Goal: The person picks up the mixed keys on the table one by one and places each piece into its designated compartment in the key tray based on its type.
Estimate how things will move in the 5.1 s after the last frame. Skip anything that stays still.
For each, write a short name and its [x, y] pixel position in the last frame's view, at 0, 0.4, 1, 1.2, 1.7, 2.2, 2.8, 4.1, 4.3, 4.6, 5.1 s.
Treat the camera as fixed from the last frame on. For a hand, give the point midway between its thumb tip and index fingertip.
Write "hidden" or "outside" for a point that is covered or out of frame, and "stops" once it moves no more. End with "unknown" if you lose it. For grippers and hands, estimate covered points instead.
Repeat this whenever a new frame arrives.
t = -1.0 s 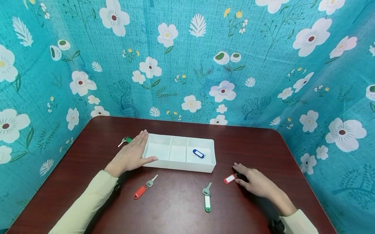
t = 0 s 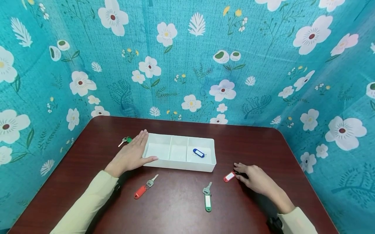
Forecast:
key with red tag: [230, 176] [230, 176] [229, 174] [229, 175] [228, 175] [226, 174] [224, 172] [223, 172] [223, 172] [223, 171] [221, 169]
right hand: [238, 174] [239, 174] [239, 175] [239, 176] [239, 177] [236, 175] [234, 173] [229, 171] [229, 170] [229, 169] [227, 167]

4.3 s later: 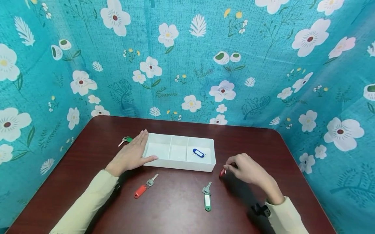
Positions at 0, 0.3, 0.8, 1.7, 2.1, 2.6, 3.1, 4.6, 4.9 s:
key with red tag: [223, 172] [223, 171] [221, 169] [216, 164] [215, 163] [211, 161] [206, 159] [195, 148] [191, 146]
right hand: [228, 170] [228, 168] [227, 167] [222, 162] [220, 161] [216, 159] [211, 156] [199, 144] [195, 142]

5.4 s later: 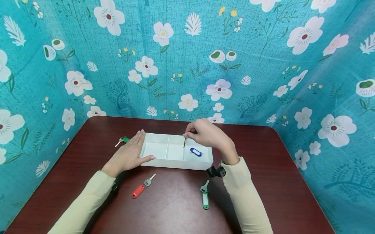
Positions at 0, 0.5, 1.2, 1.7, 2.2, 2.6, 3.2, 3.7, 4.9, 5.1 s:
key with red tag: [185, 142] [183, 139] [181, 141] [179, 141] [177, 141] [176, 142] [175, 144] [175, 146] [175, 149] [178, 150]
right hand: [187, 138] [185, 135] [182, 136] [182, 138] [179, 137] [178, 138] [176, 140] [177, 141] stops

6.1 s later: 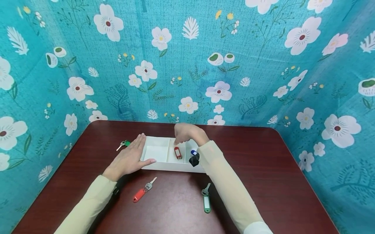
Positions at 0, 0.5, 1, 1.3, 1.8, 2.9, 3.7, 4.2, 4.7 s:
right hand: [180, 144] [181, 145] [182, 150] [182, 152] [184, 156] [186, 162] [192, 163] [195, 166] [201, 171]

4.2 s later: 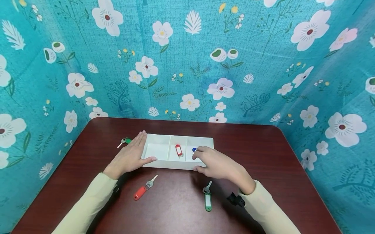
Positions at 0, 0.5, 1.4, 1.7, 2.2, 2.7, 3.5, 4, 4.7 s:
right hand: [197, 165] [203, 170] [208, 179] [210, 184] [211, 188] stops

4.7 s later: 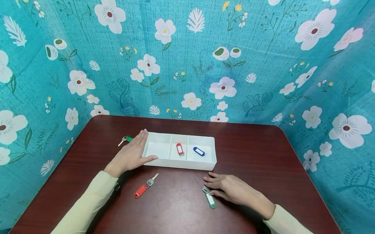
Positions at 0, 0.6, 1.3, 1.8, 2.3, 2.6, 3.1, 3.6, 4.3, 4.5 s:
key with green tag: [209, 196] [209, 196] [205, 197] [201, 196] [200, 192] [198, 188] [197, 180] [194, 173] [188, 161] [188, 160]
right hand: [210, 189] [211, 191] [211, 194] [209, 191] [207, 188] [206, 185] [202, 178] [199, 171] [193, 159] [192, 157]

